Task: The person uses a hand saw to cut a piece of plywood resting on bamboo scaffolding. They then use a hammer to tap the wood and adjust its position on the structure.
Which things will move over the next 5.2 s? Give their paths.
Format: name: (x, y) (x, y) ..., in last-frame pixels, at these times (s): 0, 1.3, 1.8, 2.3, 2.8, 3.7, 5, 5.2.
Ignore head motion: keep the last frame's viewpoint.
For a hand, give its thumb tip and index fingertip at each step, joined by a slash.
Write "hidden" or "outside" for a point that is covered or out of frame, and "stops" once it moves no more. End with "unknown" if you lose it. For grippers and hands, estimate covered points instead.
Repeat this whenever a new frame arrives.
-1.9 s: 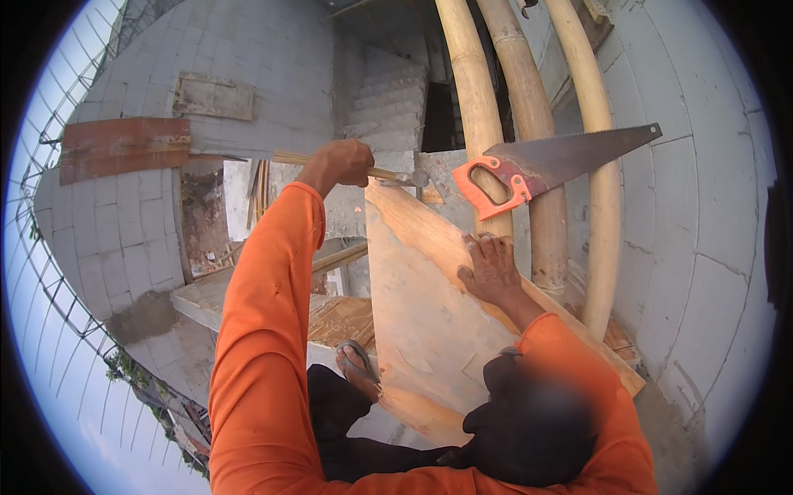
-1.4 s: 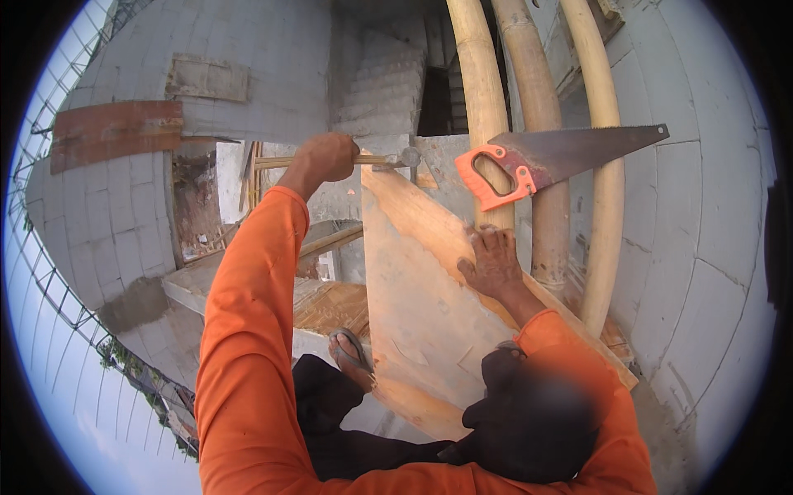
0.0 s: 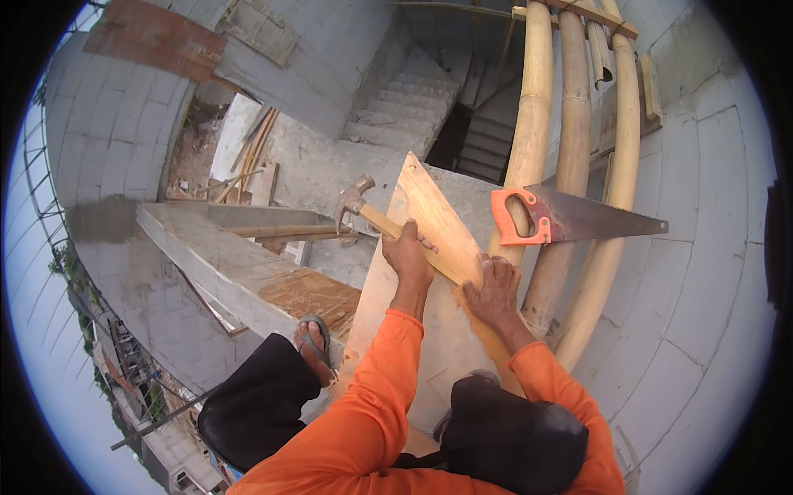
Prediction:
claw hammer with wooden handle: (389, 228) (367, 168) (378, 177) (383, 210) (388, 198) (383, 191) (355, 267) (364, 267)
left hand: (415, 217)/(410, 220) (376, 186)/(367, 197) (383, 190)/(370, 202) (383, 218)/(369, 218) (390, 206)/(374, 207) (385, 195)/(365, 204) (372, 275)/(367, 276) (379, 274)/(373, 275)
right hand: (469, 285)/(484, 256) (455, 194)/(459, 180) (431, 183)/(439, 189) (429, 185)/(437, 188) (426, 188)/(434, 187) (424, 190)/(430, 187) (422, 173)/(416, 170) (419, 177)/(413, 181)

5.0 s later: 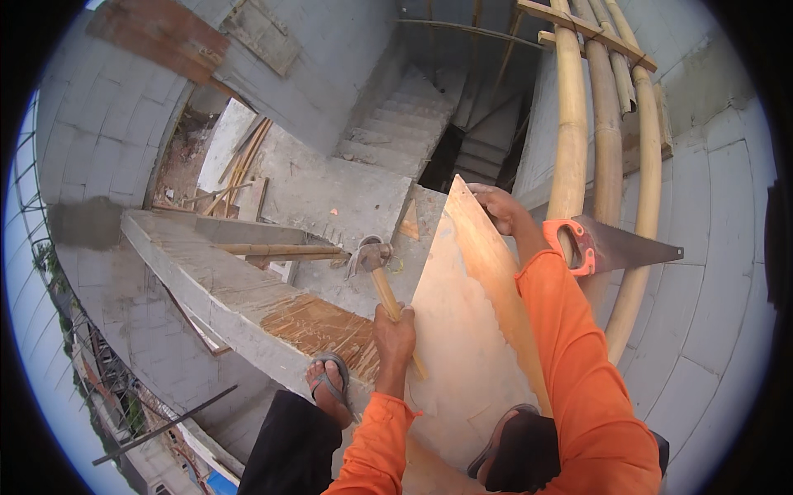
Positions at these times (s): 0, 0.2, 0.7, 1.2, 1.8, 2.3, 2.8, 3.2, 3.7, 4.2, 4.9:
claw hammer with wooden handle: (388, 299) (397, 299) (401, 299) (402, 299) (407, 252) (424, 232) (426, 208) (434, 234) (435, 220) (442, 216) (434, 235)
left hand: (410, 309)/(401, 309) (416, 307)/(407, 307) (419, 308)/(407, 310) (421, 308)/(409, 309) (403, 267)/(397, 262) (426, 231)/(429, 229) (420, 207)/(421, 209) (429, 238)/(430, 237) (427, 228)/(429, 225) (436, 219)/(437, 218) (430, 237)/(428, 235)
right hand: (465, 198)/(456, 195) (462, 203)/(452, 206) (461, 201)/(459, 203) (462, 200)/(459, 203) (485, 220)/(491, 225) (484, 223)/(494, 217) (485, 223)/(495, 219) (482, 224)/(492, 224) stops

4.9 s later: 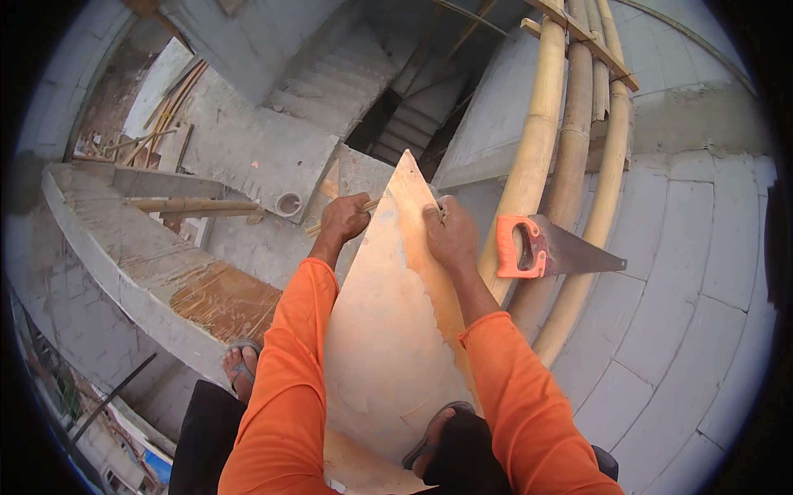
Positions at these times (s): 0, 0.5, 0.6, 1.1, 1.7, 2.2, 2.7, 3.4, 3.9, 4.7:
claw hammer with wooden handle: (367, 207) (336, 259) (348, 236) (370, 203) (327, 234) (294, 253) (308, 249) (521, 335) (543, 314) (544, 317)
hand saw with orange handle: (556, 251) (556, 251) (556, 251) (556, 251) (556, 251) (556, 251) (556, 251) (556, 251) (556, 251) (579, 254)
left hand: (362, 208)/(360, 206) (329, 268)/(332, 263) (341, 242)/(345, 238) (363, 213)/(364, 212) (310, 244)/(311, 240) (292, 269)/(289, 263) (299, 287)/(291, 283) (502, 344)/(500, 327) (528, 315)/(537, 304) (531, 275)/(540, 263)
right hand: (430, 207)/(440, 207) (432, 204)/(442, 206) (433, 204)/(442, 207) (436, 203)/(443, 207) (437, 204)/(446, 215) (436, 197)/(442, 187) (306, 311)/(312, 306) (595, 311)/(584, 310) (588, 307)/(580, 305) (603, 288)/(598, 284)

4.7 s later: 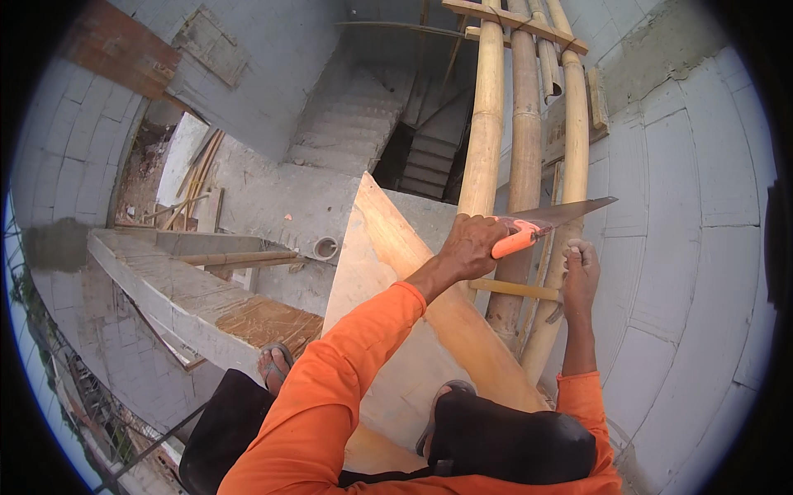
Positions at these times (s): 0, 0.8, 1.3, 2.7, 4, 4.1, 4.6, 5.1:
hand saw with orange handle: (539, 223) (354, 205) (357, 211) (349, 220) (349, 219) (353, 186) (344, 174) (348, 170)
left hand: (490, 251)/(496, 239) (347, 276)/(338, 270) (347, 287)/(340, 277) (332, 294)/(333, 281) (333, 292)/(334, 284) (334, 271)/(335, 265) (333, 247)/(331, 247) (337, 246)/(336, 244)
right hand: (572, 248)/(567, 246) (386, 175)/(390, 183) (384, 180)/(389, 184) (388, 177)/(393, 186) (388, 190)/(394, 198) (384, 189)/(391, 198) (380, 193)/(388, 200) (377, 192)/(387, 197)

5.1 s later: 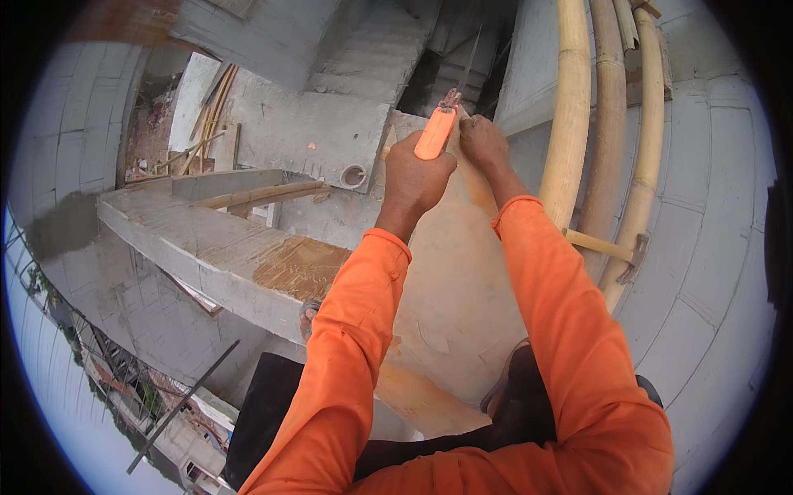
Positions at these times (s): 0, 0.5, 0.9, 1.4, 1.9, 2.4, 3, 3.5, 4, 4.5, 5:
hand saw with orange handle: (456, 94) (453, 116) (457, 106) (450, 128) (438, 163) (439, 212) (430, 199) (436, 149) (436, 137) (438, 143) (432, 199)
left hand: (440, 182)/(436, 180) (437, 207)/(433, 203) (439, 188)/(434, 188) (435, 213)/(432, 208) (431, 239)/(425, 233) (413, 289)/(415, 271) (407, 275)/(408, 261) (422, 245)/(419, 238) (424, 225)/(421, 220) (418, 240)/(416, 232) (409, 273)/(405, 267)
right hand: (469, 123)/(475, 129) (475, 122)/(480, 130) (472, 126)/(477, 132) (471, 124)/(475, 132) (483, 119)/(487, 125) (488, 118)/(491, 128) (475, 121)/(478, 129) (472, 122)/(478, 129) (471, 120)/(476, 126) (471, 119)/(478, 127) (482, 119)/(485, 125)

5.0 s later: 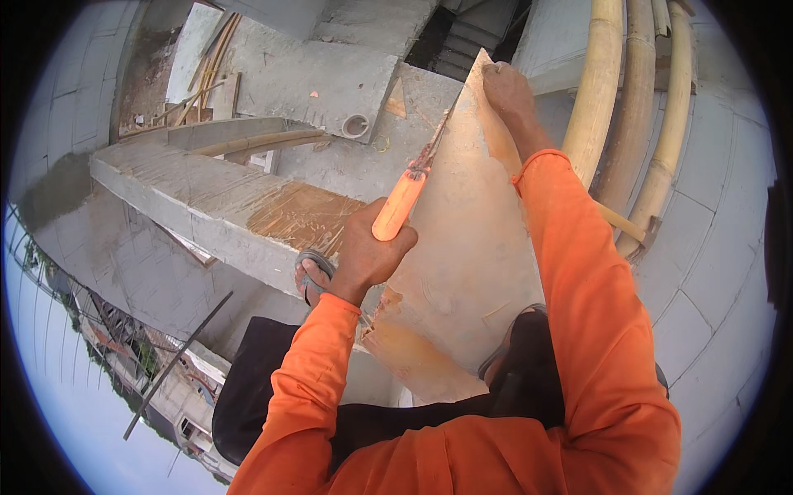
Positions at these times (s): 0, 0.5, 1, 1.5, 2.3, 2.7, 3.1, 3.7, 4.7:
hand saw with orange handle: (432, 146) (409, 140) (418, 131) (430, 79) (430, 81) (433, 93) (389, 121) (408, 133) (416, 135)
left hand: (405, 230)/(401, 222) (375, 238)/(373, 229) (396, 205)/(386, 200) (423, 173)/(414, 172) (409, 175)/(404, 170) (414, 177)/(407, 175) (364, 204)/(361, 201) (387, 221)/(387, 213) (400, 220)/(389, 210)

